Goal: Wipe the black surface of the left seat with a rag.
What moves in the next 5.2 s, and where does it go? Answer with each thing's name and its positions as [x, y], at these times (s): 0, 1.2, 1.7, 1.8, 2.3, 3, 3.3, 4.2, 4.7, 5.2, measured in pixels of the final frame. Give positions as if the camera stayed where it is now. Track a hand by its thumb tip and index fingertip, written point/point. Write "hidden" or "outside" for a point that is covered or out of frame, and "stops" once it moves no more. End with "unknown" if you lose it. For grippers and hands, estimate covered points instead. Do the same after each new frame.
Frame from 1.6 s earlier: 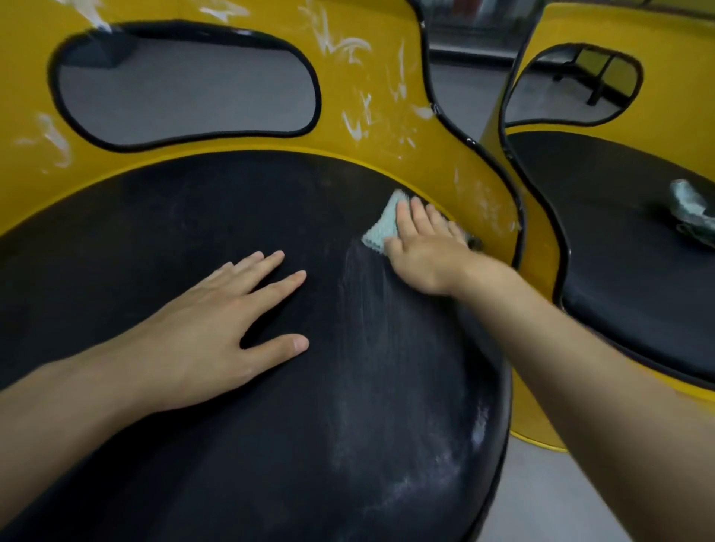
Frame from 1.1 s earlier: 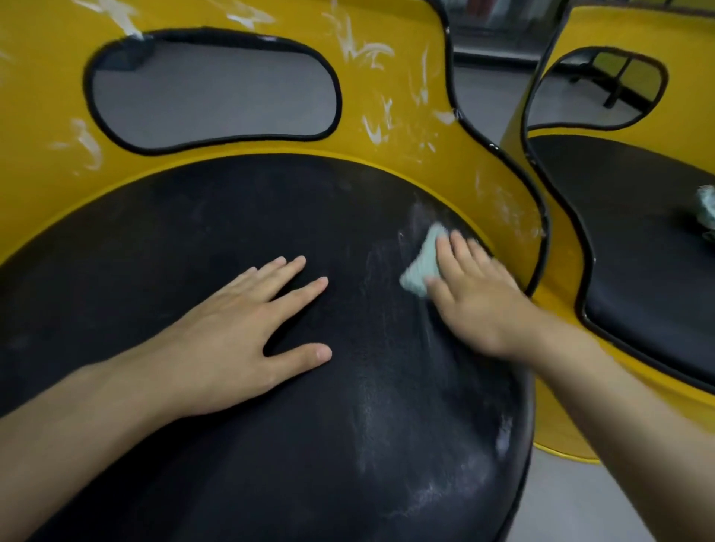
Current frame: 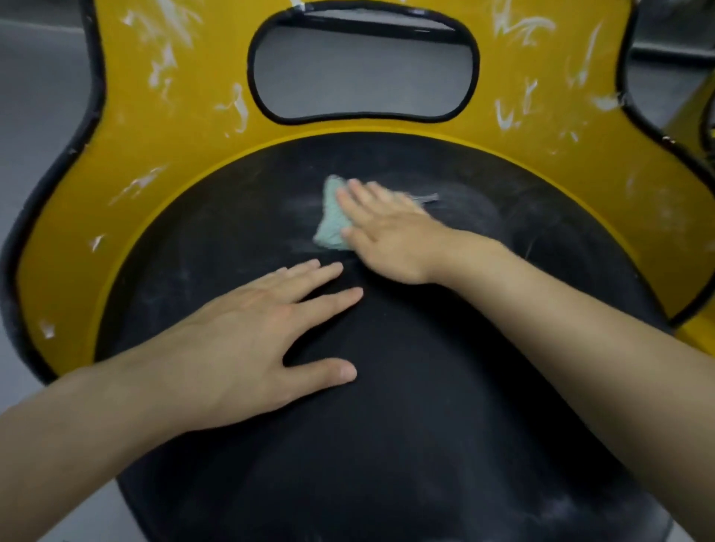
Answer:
light green rag: [355, 212] [174, 322] [255, 174] [333, 151] [211, 228] [358, 242] [414, 402] [452, 500] [425, 541] [510, 541]
left hand: [366, 370]/[382, 273] [210, 419]/[111, 317] unknown
right hand: [349, 222]/[345, 184] [169, 354]/[133, 290] [246, 180]/[242, 151] [325, 156]/[327, 131] [192, 249]/[179, 205] [350, 261]/[340, 218] [401, 413]/[380, 366] outside/[420, 443] outside/[384, 469] outside/[470, 468]

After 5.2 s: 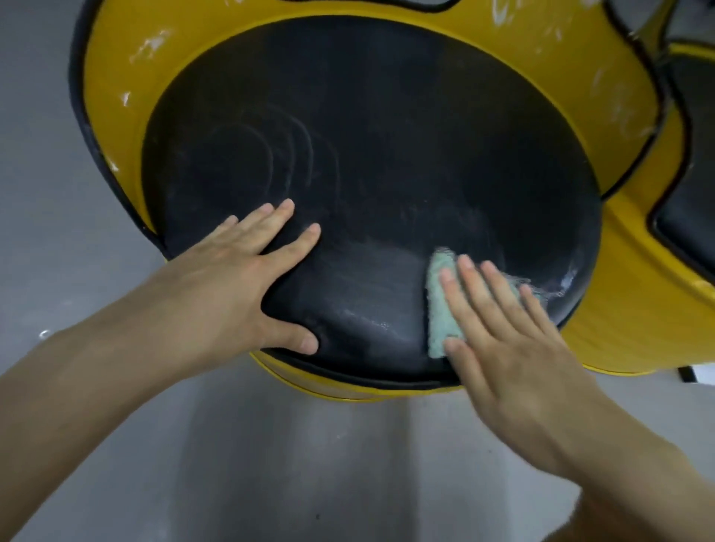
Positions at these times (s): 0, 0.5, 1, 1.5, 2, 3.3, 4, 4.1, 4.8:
light green rag: [471, 304] [488, 306] [511, 288] [549, 314] [544, 302] [546, 126] [484, 82] [438, 110] [447, 79]
left hand: [329, 340]/[328, 210] [377, 357]/[385, 226] [444, 363]/[446, 240] [514, 352]/[515, 241] [553, 341]/[558, 232] [478, 315]/[489, 200] [464, 241]/[427, 211] [454, 250]/[418, 207] [420, 120]/[380, 60]
right hand: [452, 337]/[448, 270] [472, 330]/[478, 266] [492, 314]/[502, 253] [538, 349]/[531, 279] [543, 338]/[527, 280] [541, 135]/[554, 105] [473, 91]/[476, 61] [431, 122]/[427, 82] [442, 87]/[437, 54]

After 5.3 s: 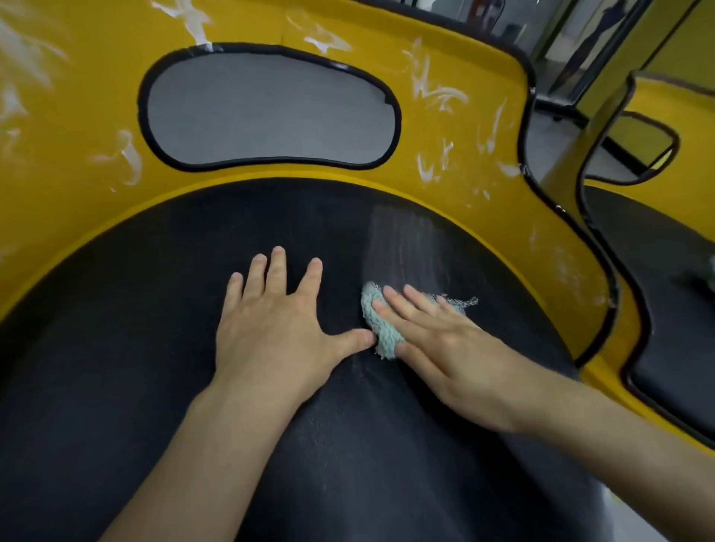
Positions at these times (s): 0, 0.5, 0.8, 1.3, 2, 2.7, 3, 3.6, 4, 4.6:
light green rag: [398, 318] [390, 217] [450, 354] [332, 337] [201, 398] [110, 424] [16, 378] [268, 330] outside [259, 354]
left hand: [378, 325]/[318, 245] [365, 367]/[299, 275] [366, 400]/[302, 296] outside/[112, 417] outside/[29, 424] outside outside [66, 540]/outside [104, 512]/[78, 394] [103, 506]/[83, 387]
right hand: [397, 338]/[376, 288] [388, 230]/[384, 200] [457, 392]/[414, 330] [329, 363]/[295, 311] [218, 401]/[163, 362] [124, 443]/[46, 404] [15, 403]/outside [274, 349]/[241, 308] outside/[169, 530] [284, 376]/[241, 339]

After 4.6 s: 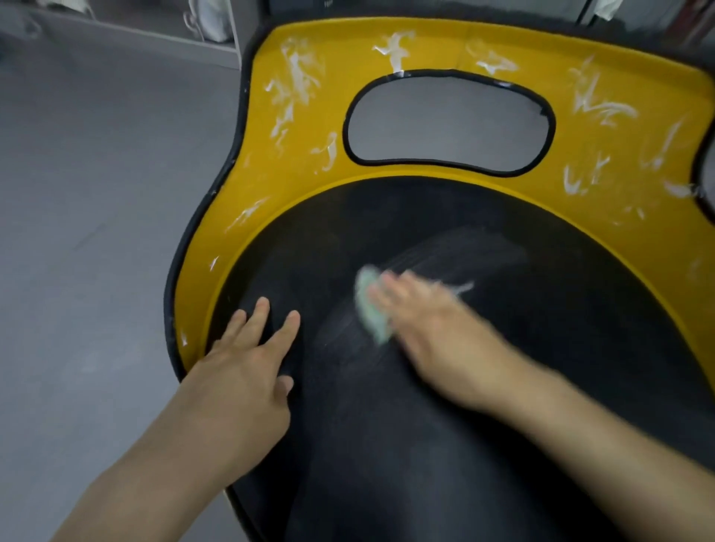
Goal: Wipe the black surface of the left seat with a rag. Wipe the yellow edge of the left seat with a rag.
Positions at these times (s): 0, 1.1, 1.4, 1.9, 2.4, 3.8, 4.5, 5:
light green rag: [391, 302] [357, 189] [273, 266] [245, 298] [246, 333] [595, 335] [467, 264] [366, 330]
left hand: [292, 356]/[295, 284] [292, 356]/[296, 283] [293, 358]/[300, 287] [303, 400]/[306, 320] [318, 445]/[324, 416] [509, 435]/[475, 337] [421, 386]/[406, 292] [337, 374]/[329, 314]
right hand: [406, 322]/[380, 289] [357, 197]/[350, 179] [273, 275]/[246, 255] [244, 302]/[212, 283] [251, 341]/[215, 324] [600, 365]/[567, 322] [465, 281]/[446, 247] [379, 305]/[356, 279]

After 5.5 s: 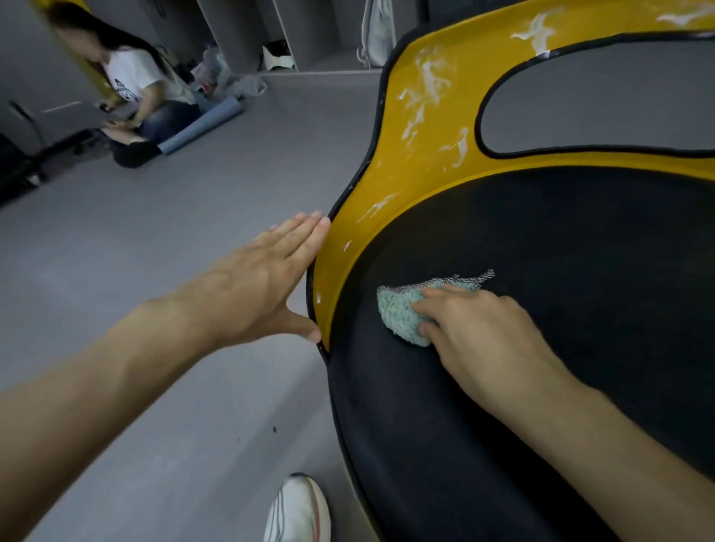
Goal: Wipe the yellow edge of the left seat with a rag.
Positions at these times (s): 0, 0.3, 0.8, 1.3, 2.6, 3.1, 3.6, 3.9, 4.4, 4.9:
light green rag: [422, 310] [338, 310] [335, 301] [333, 296] [357, 241] [370, 211] [385, 204] [404, 192] stops
left hand: [332, 336]/[332, 210] [320, 330]/[331, 213] [321, 332]/[333, 212] [325, 335]/[334, 213] [361, 276]/[342, 186] unknown
right hand: [424, 313]/[420, 318] [327, 319]/[322, 305] [324, 324]/[324, 325] [331, 355]/[327, 305] [342, 291]/[348, 232] [355, 246]/[366, 211] [376, 248]/[370, 196] [387, 233]/[397, 183] [358, 235]/[396, 186] [354, 238]/[397, 187]

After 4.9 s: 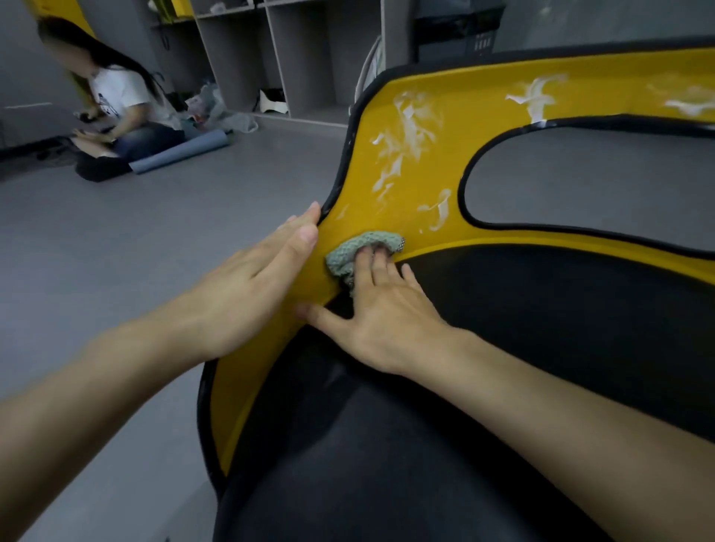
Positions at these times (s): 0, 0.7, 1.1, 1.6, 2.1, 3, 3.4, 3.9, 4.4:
light green rag: [362, 255] [317, 286] [326, 291] [331, 264] [362, 234] [354, 220] [344, 230] [395, 202] [343, 223]
left hand: [309, 227]/[323, 197] [325, 235]/[330, 192] [355, 260]/[342, 178] [385, 215]/[378, 59] [419, 160]/[413, 47] [356, 274]/[349, 120] [364, 278]/[349, 118] stops
right hand: [295, 306]/[362, 246] [272, 357]/[317, 268] [272, 372]/[308, 284] [302, 328]/[326, 249] [332, 285]/[366, 212] [378, 269]/[358, 200] [353, 280]/[348, 222] [371, 242]/[407, 183] [330, 290]/[339, 217]

